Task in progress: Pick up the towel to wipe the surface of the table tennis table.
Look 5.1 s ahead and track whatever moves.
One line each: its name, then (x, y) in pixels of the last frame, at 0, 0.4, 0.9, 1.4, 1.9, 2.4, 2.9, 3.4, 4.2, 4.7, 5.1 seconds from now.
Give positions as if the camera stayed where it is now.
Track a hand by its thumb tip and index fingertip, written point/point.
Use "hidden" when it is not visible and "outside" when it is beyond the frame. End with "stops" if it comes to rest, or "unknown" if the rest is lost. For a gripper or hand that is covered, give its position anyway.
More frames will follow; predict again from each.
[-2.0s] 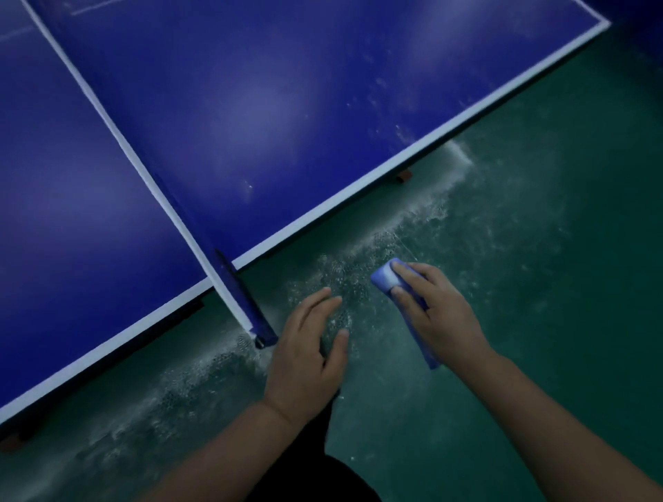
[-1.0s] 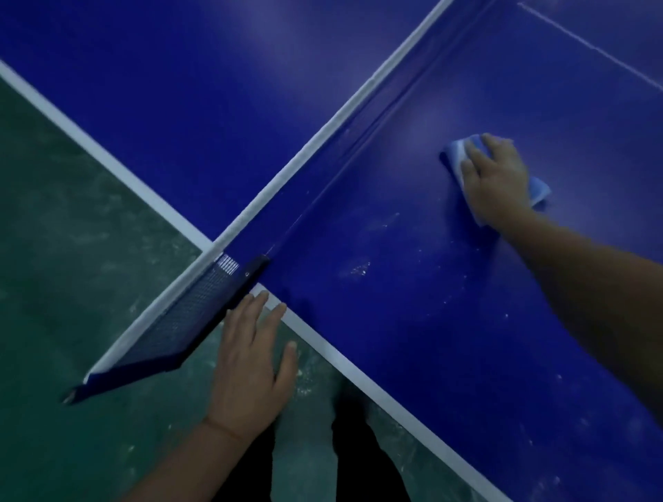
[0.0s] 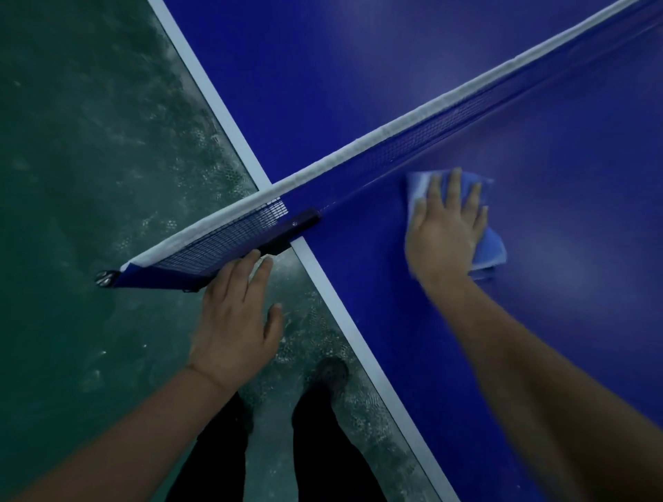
folded light blue towel: (454, 224) (437, 209) (380, 225) (377, 249) (351, 265) (387, 276) (459, 304) (502, 331) outside (489, 466) (514, 388)
left hand: (275, 303)/(262, 263) (276, 300)/(259, 262) (276, 301)/(259, 261) (276, 303)/(260, 261) (275, 304)/(261, 258) (303, 265)/(300, 229) (390, 261)/(396, 225) (389, 268)/(398, 244) (393, 286)/(404, 261) (393, 282)/(406, 259) (390, 275)/(407, 255)
right hand: (428, 201)/(443, 176) (409, 187)/(413, 170) (340, 230)/(335, 208) (339, 249)/(335, 219) (309, 268)/(308, 233) (350, 277)/(347, 242) (425, 299)/(425, 266) (466, 308)/(482, 281) (524, 464)/(559, 470) (480, 420)/(524, 412) (497, 346)/(527, 331)

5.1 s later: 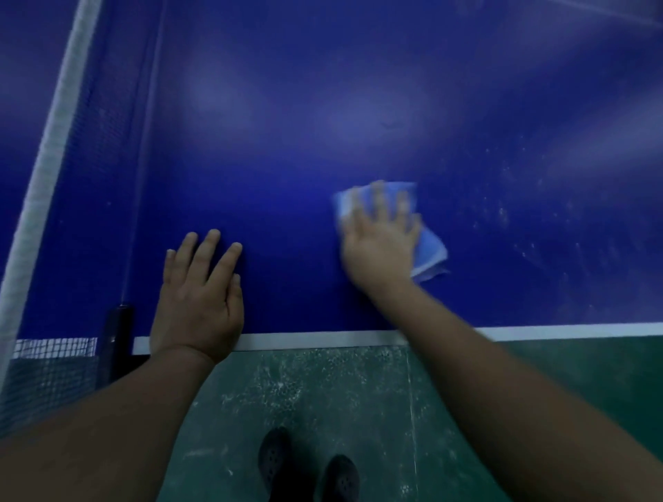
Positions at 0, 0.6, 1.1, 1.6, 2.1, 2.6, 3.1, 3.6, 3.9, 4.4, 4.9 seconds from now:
folded light blue towel: (388, 233) (307, 184) (343, 97) (375, 62) (318, 47) (255, 5) (325, 9) (350, 21) outside outside outside
left hand: (232, 274)/(228, 245) (229, 275)/(218, 246) (231, 260)/(217, 253) (244, 204)/(222, 184) (240, 206)/(223, 186) (237, 204)/(224, 190) (240, 208)/(223, 191) (233, 101)/(214, 88) (236, 76)/(215, 66) (238, 82)/(220, 66) (241, 95)/(226, 83)
right hand: (351, 223)/(355, 192) (275, 203)/(256, 180) (318, 109)/(300, 86) (342, 51)/(333, 35) (289, 57)/(276, 42) (212, 1)/outside (290, 0)/outside (319, 17)/outside outside outside outside

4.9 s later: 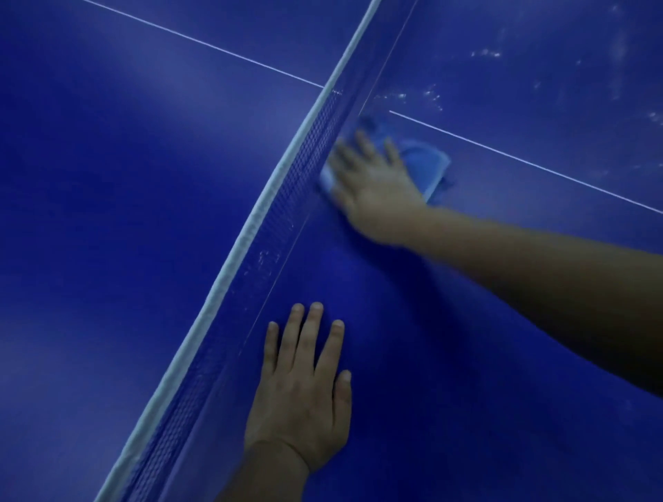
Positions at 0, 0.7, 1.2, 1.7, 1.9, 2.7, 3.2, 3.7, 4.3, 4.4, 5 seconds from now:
folded light blue towel: (385, 174) (388, 159) (531, 208) (614, 239) (455, 210) (576, 238) outside outside (577, 401) outside outside
left hand: (340, 372)/(331, 327) (339, 372)/(329, 325) (343, 362)/(330, 327) (342, 366)/(329, 322) (344, 368)/(329, 322) (347, 367)/(331, 320) (344, 364)/(329, 318) (342, 365)/(327, 319) (343, 365)/(328, 317) (345, 366)/(328, 317) outside/(283, 444)
right hand: (338, 185)/(335, 159) (331, 164)/(337, 151) (496, 179)/(519, 157) (587, 201)/(614, 184) (415, 215)/(410, 185) (534, 210)/(547, 181) (631, 237)/(638, 210) (633, 240)/(633, 211) (521, 407)/(505, 358) outside outside

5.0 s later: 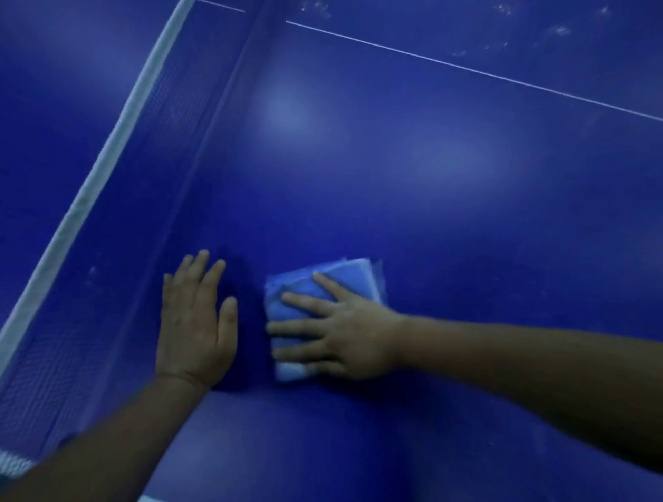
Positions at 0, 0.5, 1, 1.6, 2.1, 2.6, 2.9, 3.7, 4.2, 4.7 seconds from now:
folded light blue towel: (324, 317) (445, 339) (514, 244) (456, 379) (434, 406) outside outside (524, 466) (566, 239) (573, 164)
left hand: (228, 296)/(216, 265) (307, 336)/(308, 301) (302, 336)/(308, 299) (304, 338)/(309, 300) (306, 334)/(311, 297) (305, 336)/(309, 297) (306, 337)/(309, 296) (308, 342)/(307, 298) (442, 257)/(427, 221) (458, 228)/(440, 199)
right hand: (311, 361)/(287, 344) (414, 374)/(389, 347) (472, 249)/(465, 221) (408, 365)/(414, 327) (400, 373)/(419, 340) (462, 467)/(495, 437) (561, 493)/(589, 465) (477, 458)/(468, 411) (531, 240)/(512, 215) (537, 160)/(528, 136)

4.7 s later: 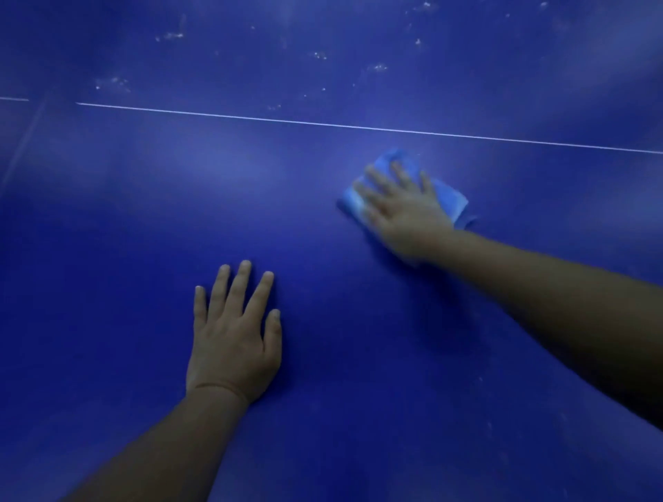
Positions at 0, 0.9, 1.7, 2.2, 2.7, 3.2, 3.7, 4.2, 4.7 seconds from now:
folded light blue towel: (404, 204) (457, 158) (429, 301) (465, 442) outside outside outside outside outside
left hand: (274, 311)/(265, 273) (273, 311)/(266, 279) (274, 312)/(265, 279) (275, 312)/(261, 274) outside outside outside outside outside
right hand: (366, 207)/(357, 182) (426, 143)/(436, 123) (400, 333)/(375, 307) (435, 491)/(401, 448) outside outside outside outside outside

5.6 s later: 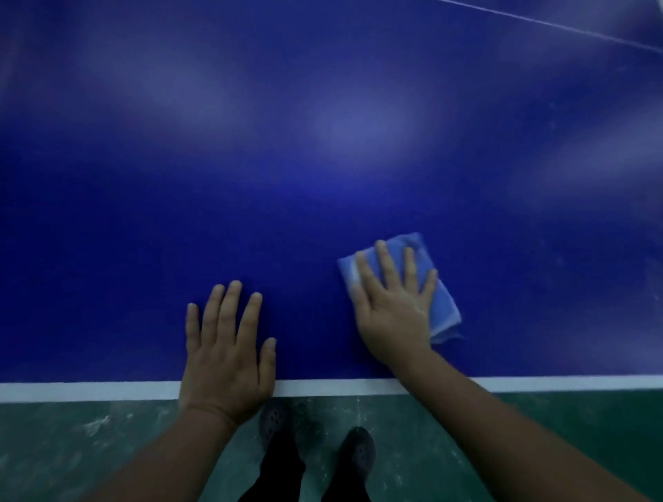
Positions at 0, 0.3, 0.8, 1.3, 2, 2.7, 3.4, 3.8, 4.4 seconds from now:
folded light blue towel: (400, 291) (284, 192) (347, 196) (443, 204) (389, 327) (570, 339) (514, 305) (608, 283) (543, 319)
left hand: (267, 337)/(250, 296) (268, 338)/(249, 304) (268, 340)/(251, 307) (267, 339)/(251, 305) (272, 343)/(251, 302) (366, 359)/(344, 316) (428, 341)/(400, 305) stops
right hand: (355, 285)/(358, 254) (243, 197)/(238, 172) (311, 196)/(308, 168) (405, 185)/(413, 162) (347, 336)/(346, 300) (540, 311)/(551, 286) (477, 300)/(474, 269) (585, 260)/(593, 240) (507, 317)/(497, 284)

